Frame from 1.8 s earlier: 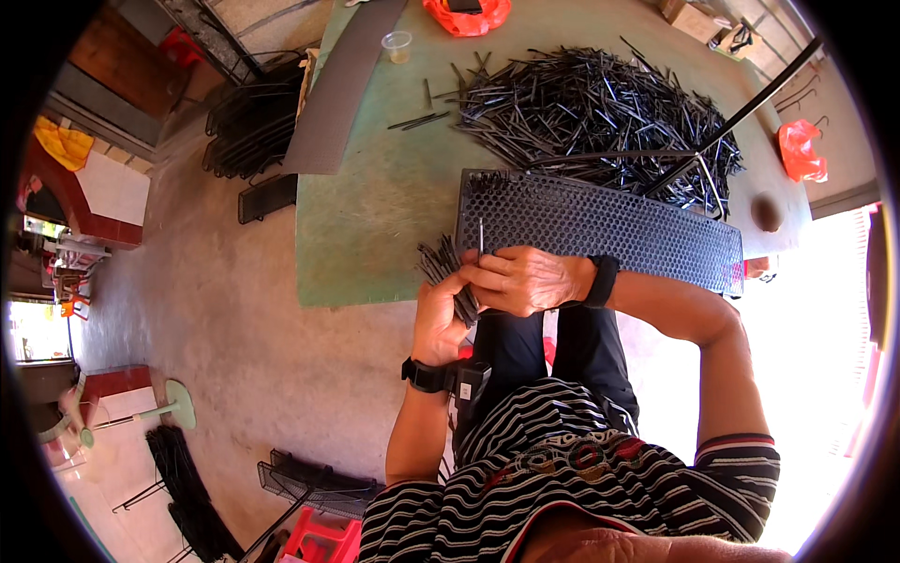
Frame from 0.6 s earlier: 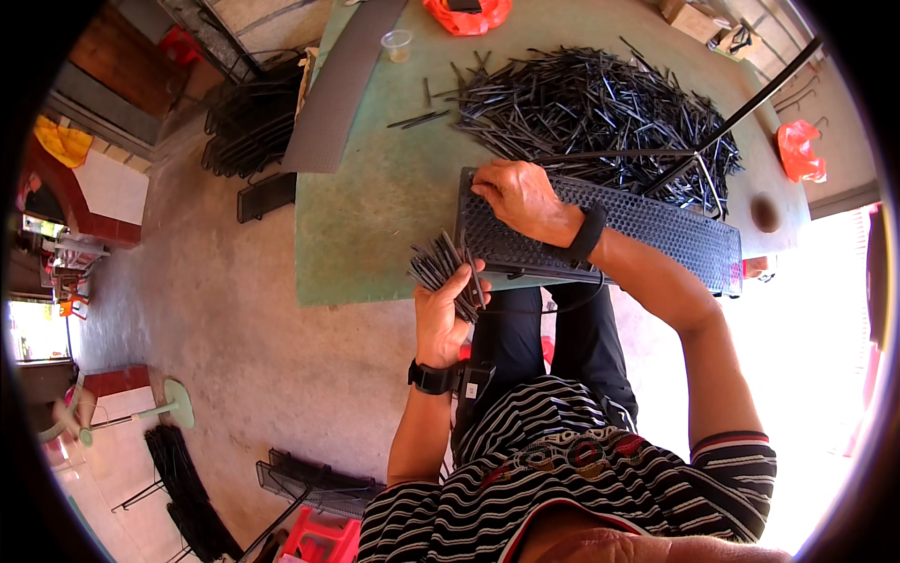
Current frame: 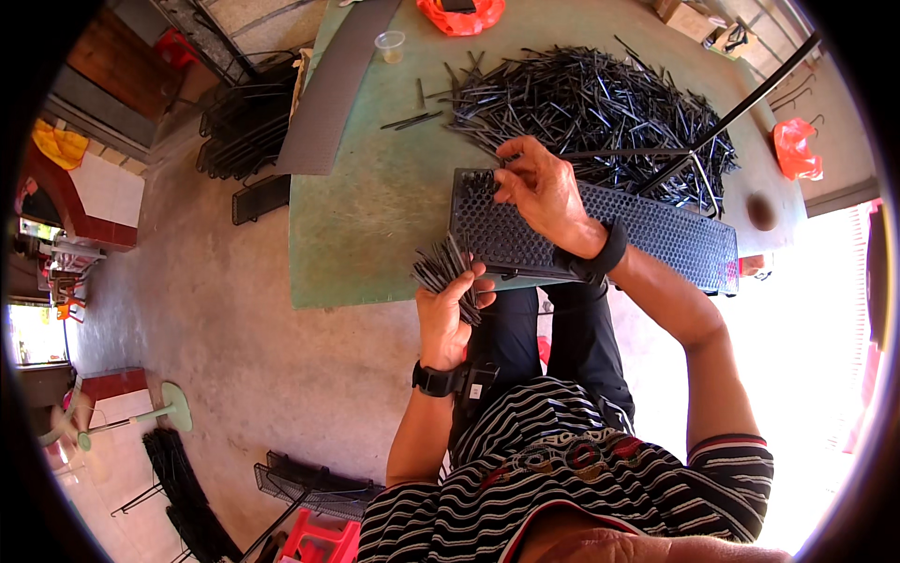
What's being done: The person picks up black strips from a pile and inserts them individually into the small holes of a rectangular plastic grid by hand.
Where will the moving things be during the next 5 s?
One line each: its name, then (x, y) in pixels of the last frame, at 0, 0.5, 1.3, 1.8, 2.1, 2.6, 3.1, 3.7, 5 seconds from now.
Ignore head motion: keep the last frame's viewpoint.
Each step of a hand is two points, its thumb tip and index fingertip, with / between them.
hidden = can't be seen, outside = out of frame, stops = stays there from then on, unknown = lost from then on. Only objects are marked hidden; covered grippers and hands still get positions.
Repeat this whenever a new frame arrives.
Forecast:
single black strip: hidden hidden hidden hidden hidden (498, 230) (537, 141) (524, 145) hidden
right hand: (503, 176)/(502, 162) (493, 167)/(493, 155) (501, 171)/(500, 159) (496, 194)/(483, 182) (499, 286)/(483, 273) (499, 293)/(490, 274) (539, 152)/(538, 134) (530, 149)/(531, 133) (505, 171)/(508, 155)

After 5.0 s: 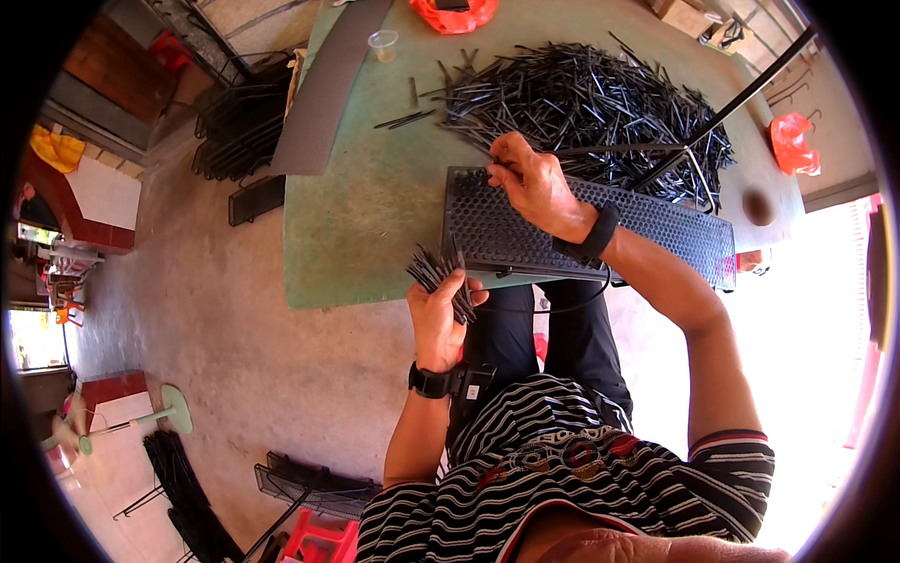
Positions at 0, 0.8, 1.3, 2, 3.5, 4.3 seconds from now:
bundle of black strips: (442, 277) (463, 280) (454, 272) (447, 273) (456, 279) (462, 274)
left hand: (458, 270)/(458, 268) (485, 269)/(483, 263) (476, 267)/(472, 258) (467, 268)/(465, 263) (473, 271)/(469, 259) (480, 265)/(477, 257)
right hand: (496, 169)/(499, 153) (485, 249)/(487, 255) (513, 167)/(517, 154) (508, 163)/(512, 150) (515, 164)/(513, 154) (486, 245)/(492, 246)

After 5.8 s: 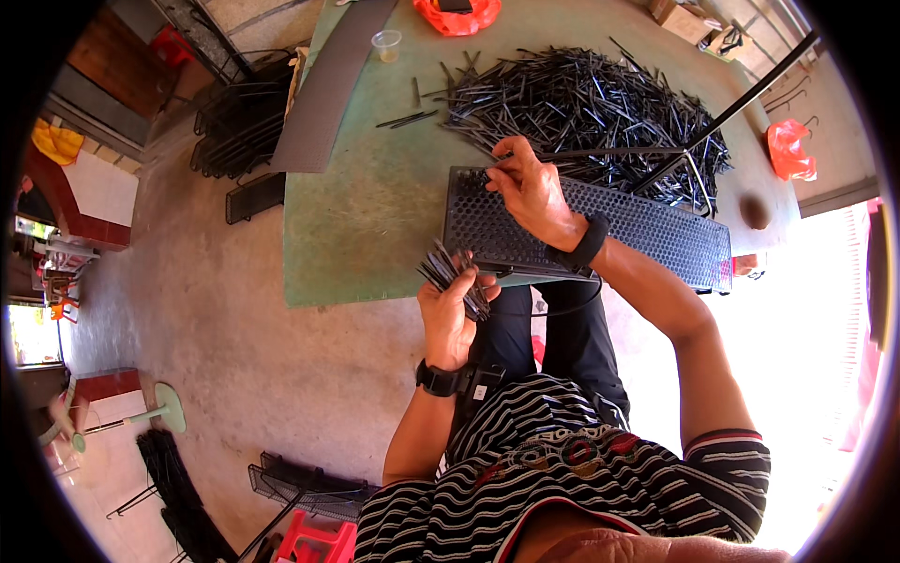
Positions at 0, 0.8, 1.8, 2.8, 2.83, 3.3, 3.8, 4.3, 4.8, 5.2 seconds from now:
single black strip: hidden hidden hidden hidden hidden hidden hidden (467, 248) (496, 190) (481, 170)
left hand: (470, 270)/(469, 257) (480, 272)/(481, 264) (476, 277)/(479, 267) (467, 277)/(467, 268) (467, 276)/(467, 269) (466, 276)/(467, 266) (457, 277)/(460, 267) stops
right hand: (497, 172)/(500, 150) (487, 205)/(487, 197) (475, 187)/(477, 179) (477, 177)/(473, 168) (476, 178)/(472, 169) (463, 232)/(468, 227) (493, 178)/(493, 170) (489, 275)/(471, 260) (504, 211)/(497, 193) (481, 181)/(482, 164)

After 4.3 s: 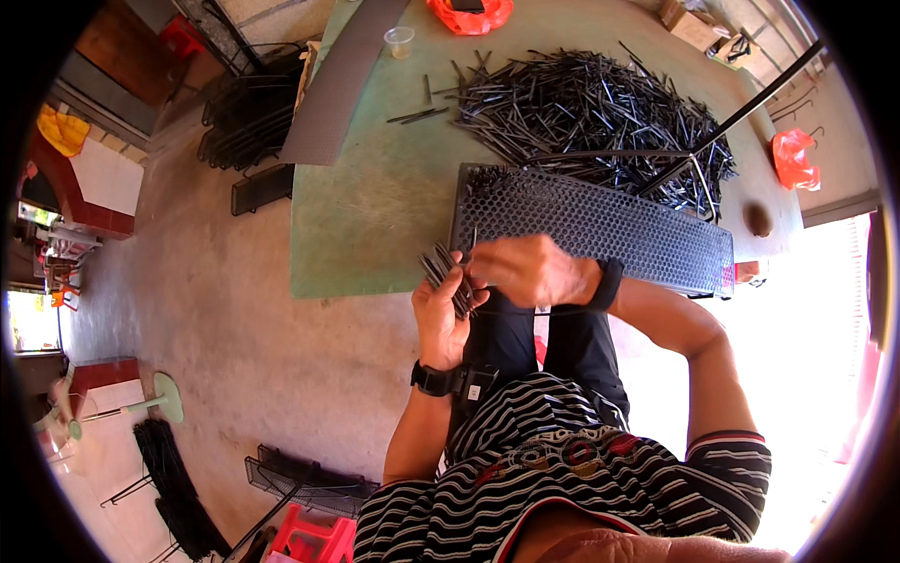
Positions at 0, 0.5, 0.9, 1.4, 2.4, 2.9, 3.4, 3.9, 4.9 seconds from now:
single black strip: (474, 243) (504, 187) (489, 166) hidden hidden hidden hidden hidden hidden
single black strip: hidden hidden hidden hidden (479, 245) (499, 204) (482, 177) hidden hidden
right hand: (495, 271)/(478, 255) (511, 208)/(505, 190) (489, 177)/(490, 161) (472, 179)/(470, 161) (492, 301)/(479, 290) (492, 215)/(487, 198) (480, 187)/(481, 174) (472, 227)/(473, 221) (474, 244)/(477, 243)

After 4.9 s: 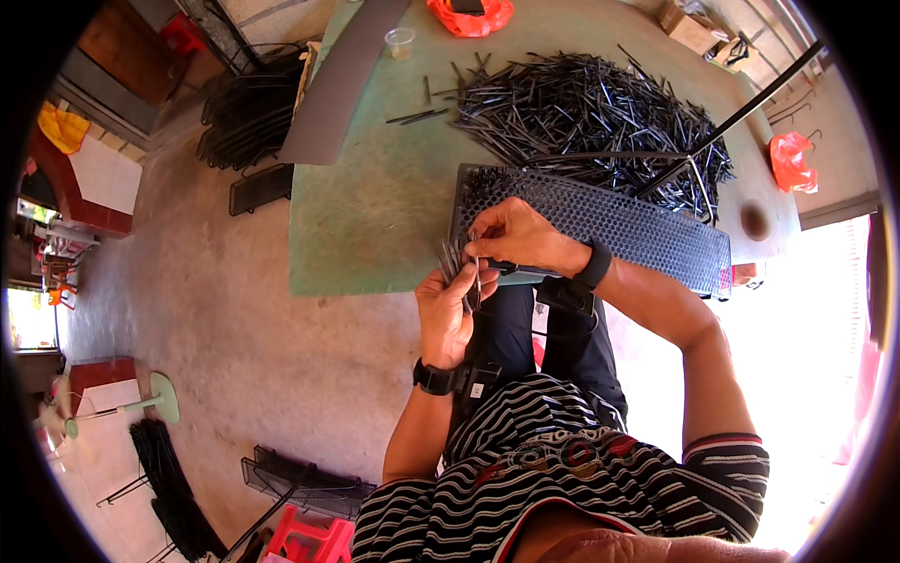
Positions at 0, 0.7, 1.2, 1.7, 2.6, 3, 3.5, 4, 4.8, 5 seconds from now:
left hand: (466, 264)/(470, 260) (474, 262)/(478, 259) (456, 258)/(460, 253) (484, 274)/(487, 266) (464, 275)/(465, 267) (469, 269)/(468, 256) (455, 270)/(457, 263) (458, 268)/(454, 259) (455, 267)/(456, 268) (454, 268)/(455, 267)
right hand: (475, 244)/(478, 243) (486, 234)/(487, 237) (497, 304)/(488, 292) (496, 222)/(493, 222) (487, 204)/(491, 196) (498, 192)/(495, 180) (494, 187)/(491, 174) (483, 214)/(482, 203) (474, 198)/(472, 186) (468, 198)/(465, 192)

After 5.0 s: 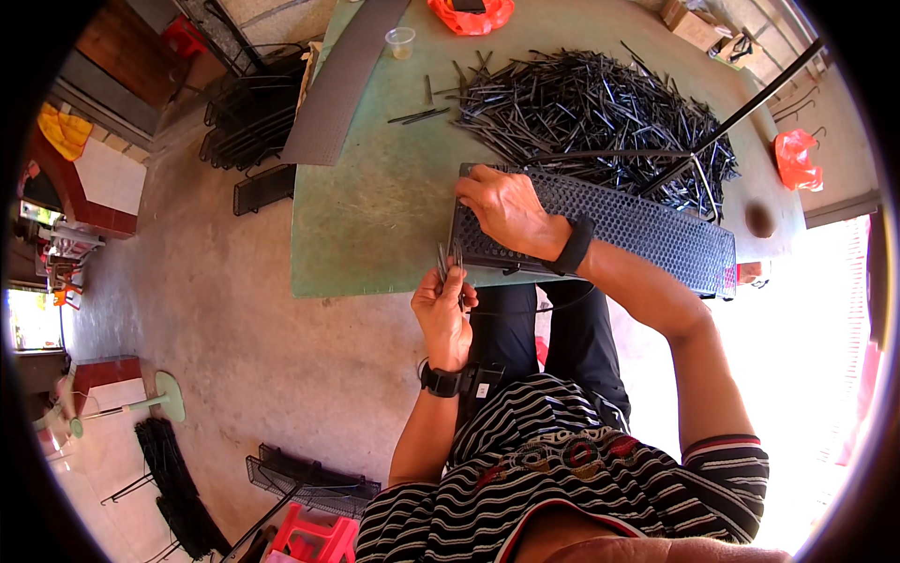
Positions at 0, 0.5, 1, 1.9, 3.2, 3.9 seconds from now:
right hand: (469, 198)/(466, 192) (471, 196)/(473, 193) (469, 241)/(476, 239) (485, 223)/(469, 205) (498, 201)/(493, 193) (495, 207)/(488, 198)

